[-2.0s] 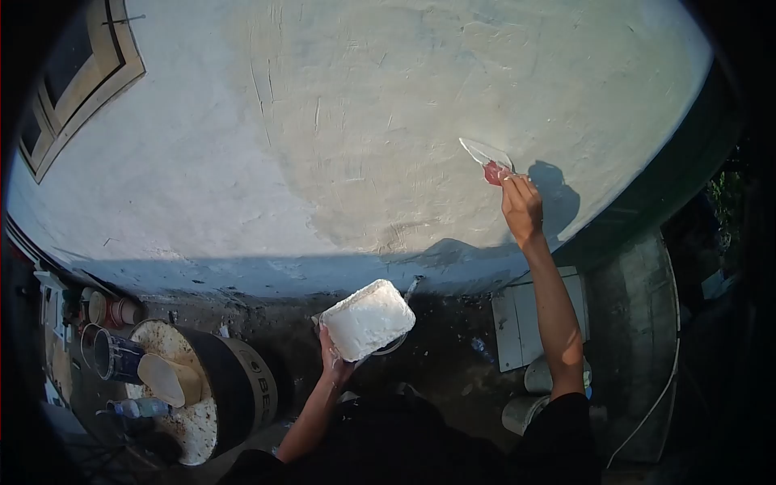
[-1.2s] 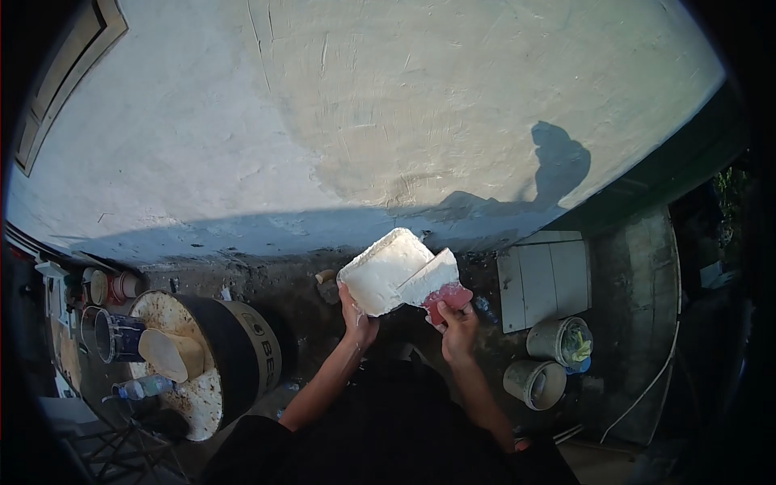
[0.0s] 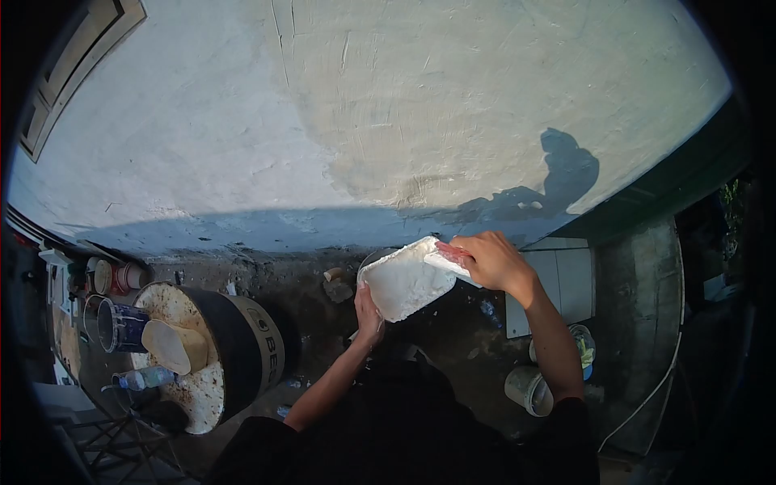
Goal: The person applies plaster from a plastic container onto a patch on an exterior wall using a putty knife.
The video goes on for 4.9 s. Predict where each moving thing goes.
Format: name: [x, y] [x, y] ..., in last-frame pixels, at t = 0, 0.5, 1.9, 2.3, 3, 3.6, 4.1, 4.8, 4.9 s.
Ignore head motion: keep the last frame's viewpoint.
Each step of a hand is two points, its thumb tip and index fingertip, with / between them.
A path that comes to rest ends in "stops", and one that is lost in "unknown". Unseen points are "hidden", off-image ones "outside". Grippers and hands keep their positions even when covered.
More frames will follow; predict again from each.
white plastic plaster container: [406, 280] [406, 282] [405, 283] [405, 283] [408, 285] [408, 283] [399, 276] [356, 294] [334, 296]
red putty knife: [450, 258] [461, 285] [434, 294] [431, 301] [418, 291] [419, 286] [424, 281] [385, 249] [369, 240]
left hand: [362, 282]/[379, 274] [366, 289]/[381, 282] [373, 290]/[386, 280] [372, 290]/[389, 281] [376, 292]/[389, 283] [377, 289]/[385, 278] [364, 288]/[375, 277] [316, 305]/[331, 293] [294, 312]/[307, 300]
right hand: [470, 258]/[458, 248] [473, 273]/[477, 274] [444, 286]/[448, 286] [446, 291]/[450, 289] [428, 282]/[422, 279] [433, 279]/[425, 275] [438, 275]/[432, 269] [403, 254]/[399, 239] [384, 248]/[383, 234]

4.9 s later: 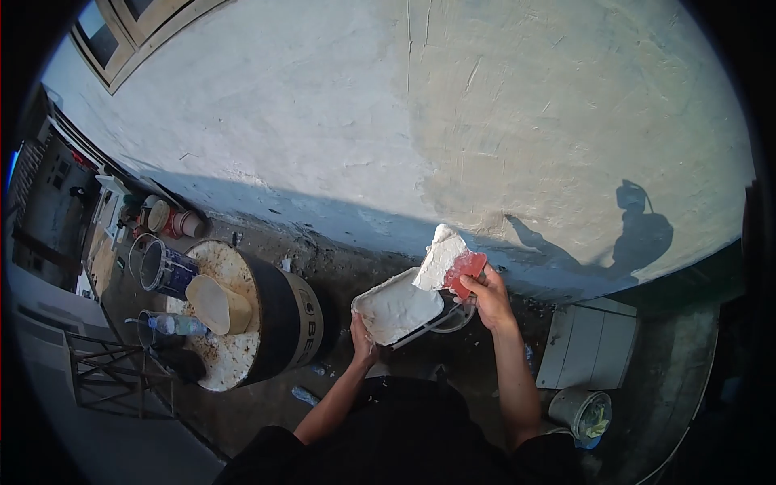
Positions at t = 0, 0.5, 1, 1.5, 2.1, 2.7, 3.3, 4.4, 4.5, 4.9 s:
white plastic plaster container: [398, 307] [306, 294] [307, 297] [303, 301] [306, 295] [303, 305] stops
red putty knife: [451, 264] [377, 251] [370, 231] [363, 240] [373, 228] [381, 251] [359, 224] [360, 224] [364, 234] [359, 223]
left hand: [355, 312]/[370, 303] [268, 296]/[284, 289] [274, 297]/[288, 293] [268, 298]/[288, 291] [274, 291]/[294, 286] [268, 304]/[287, 297] [273, 305]/[284, 303] stops
right hand: [464, 276]/[466, 262] [374, 259]/[383, 255] [365, 231]/[371, 231] [359, 247]/[366, 246] [368, 231]/[374, 230] [376, 252]/[382, 253] [354, 226]/[360, 226] [354, 232]/[360, 231] [358, 241]/[364, 241] [356, 222]/[360, 222]

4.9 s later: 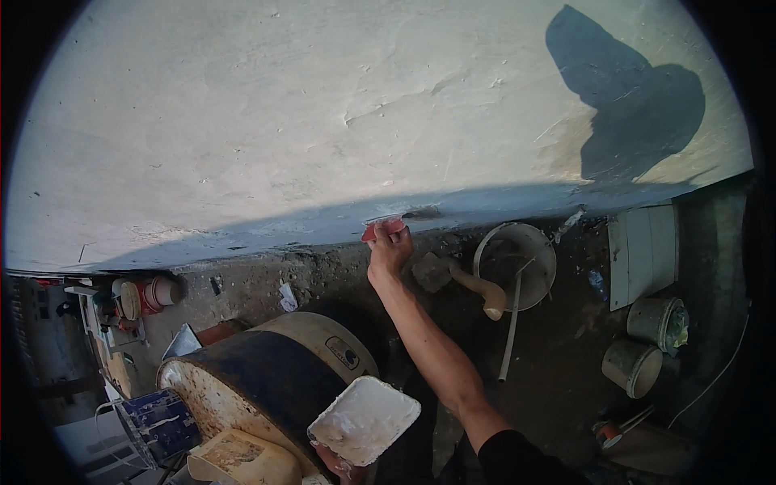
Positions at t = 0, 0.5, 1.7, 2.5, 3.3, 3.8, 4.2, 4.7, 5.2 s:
white plastic plaster container: [364, 421] [362, 421] [396, 379] [429, 379] [424, 371] [424, 367] [421, 365] [412, 361] [370, 380]
red putty knife: [383, 226] [391, 254] [469, 362] [429, 383] [471, 389] [458, 398] [445, 398] [438, 386] [435, 263]
left hand: [322, 446]/[333, 419] [317, 446]/[330, 418] [345, 404]/[362, 383] [380, 392]/[397, 373] [379, 395]/[390, 371] [381, 394]/[392, 369] [378, 393]/[391, 368] [368, 390]/[380, 366] [320, 409]/[338, 382]
right hand: [377, 226]/[386, 224] [388, 271]/[396, 263] [490, 370]/[491, 357] [446, 375]/[436, 367] [481, 374]/[491, 365] [463, 387]/[458, 384] [452, 387]/[447, 385] [451, 375]/[447, 371] [449, 275]/[452, 263]

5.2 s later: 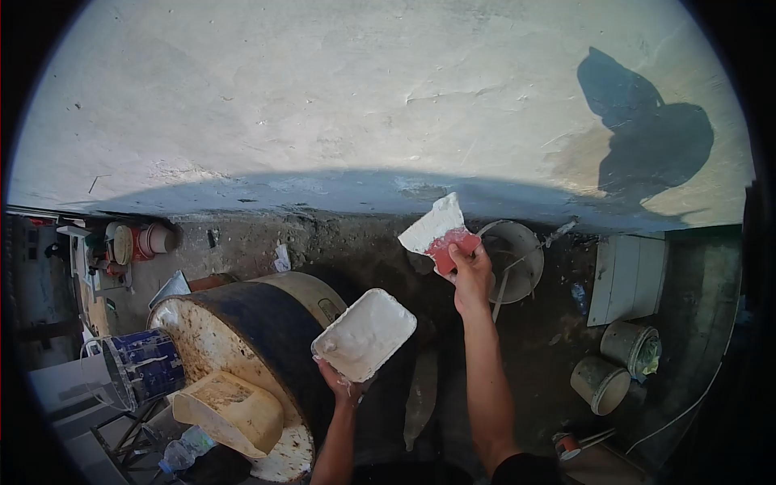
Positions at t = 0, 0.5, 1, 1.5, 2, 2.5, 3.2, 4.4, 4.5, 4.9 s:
white plastic plaster container: [365, 335] [353, 353] [362, 352] [360, 354] [360, 357] [354, 354] [353, 355] [363, 349] [366, 345] [394, 330]
red putty knife: [441, 234] [366, 181] [433, 229] [401, 196] [416, 220] [389, 198] [388, 192] [414, 220] [423, 260] [418, 335]
left hand: [315, 357]/[335, 333] [310, 372]/[328, 352] [311, 369]/[334, 348] [314, 373]/[335, 350] [311, 372]/[332, 352] [308, 372]/[330, 350] [306, 371]/[327, 350] [315, 366]/[330, 346] [316, 360]/[333, 341] [352, 343]/[366, 327]
right hand: [452, 246]/[456, 237] [365, 177]/[372, 179] [426, 238]/[434, 234] [393, 204]/[400, 203] [411, 220]/[419, 219] [383, 209]/[392, 206] [383, 195]/[390, 194] [417, 242]/[423, 233] [436, 282]/[443, 269] [435, 329]/[434, 316]

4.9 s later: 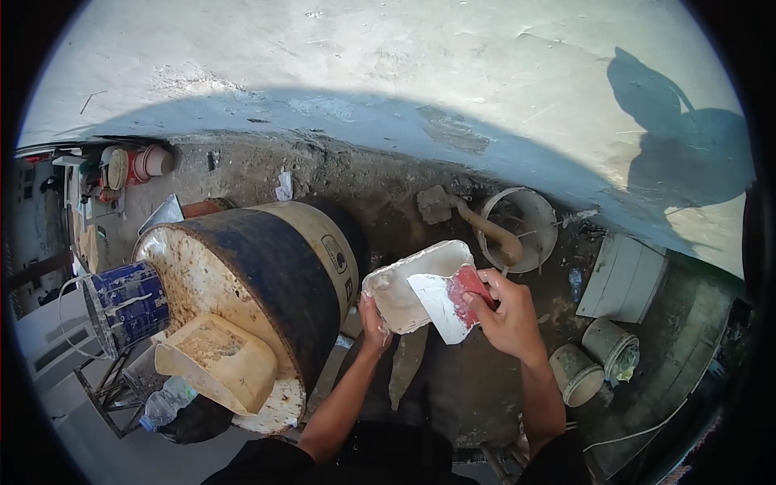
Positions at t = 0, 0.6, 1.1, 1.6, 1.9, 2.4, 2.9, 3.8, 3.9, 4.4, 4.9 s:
white plastic plaster container: [412, 285] [440, 285] [439, 278] [394, 293] [381, 315] [372, 319] [375, 320] [367, 325] stops
red putty knife: [451, 301] [439, 301] [439, 300] [482, 227] [464, 159] [434, 144] [497, 159] [443, 146] [438, 137] [445, 181] [409, 127]
left hand: [364, 294]/[381, 277] [388, 292]/[404, 269] [389, 289]/[403, 265] [335, 299]/[357, 279] [325, 322]/[347, 304] [322, 322]/[346, 306] [319, 326]/[343, 309] [320, 329]/[341, 315] [319, 330]/[341, 316] unknown
right hand: [471, 297]/[473, 282] [454, 294]/[455, 281] [455, 289]/[451, 277] [502, 240]/[503, 226] [462, 166]/[464, 165] [433, 156]/[435, 156] [479, 168]/[487, 164] [438, 159]/[446, 156] [429, 152]/[439, 148] [438, 186]/[446, 186] [404, 124]/[411, 126]

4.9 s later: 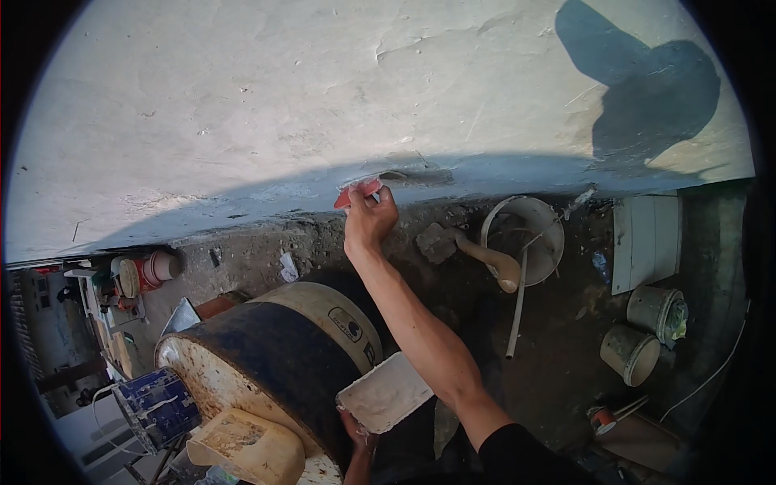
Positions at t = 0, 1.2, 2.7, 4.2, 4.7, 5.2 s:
red putty knife: [358, 190] [414, 200] [456, 180] [445, 190] [436, 226] [394, 201]
right hand: [351, 189]/[359, 189] [410, 210]/[415, 204] [453, 179]/[458, 174] [442, 202]/[449, 197] [434, 239]/[442, 231] [391, 207]/[398, 202]

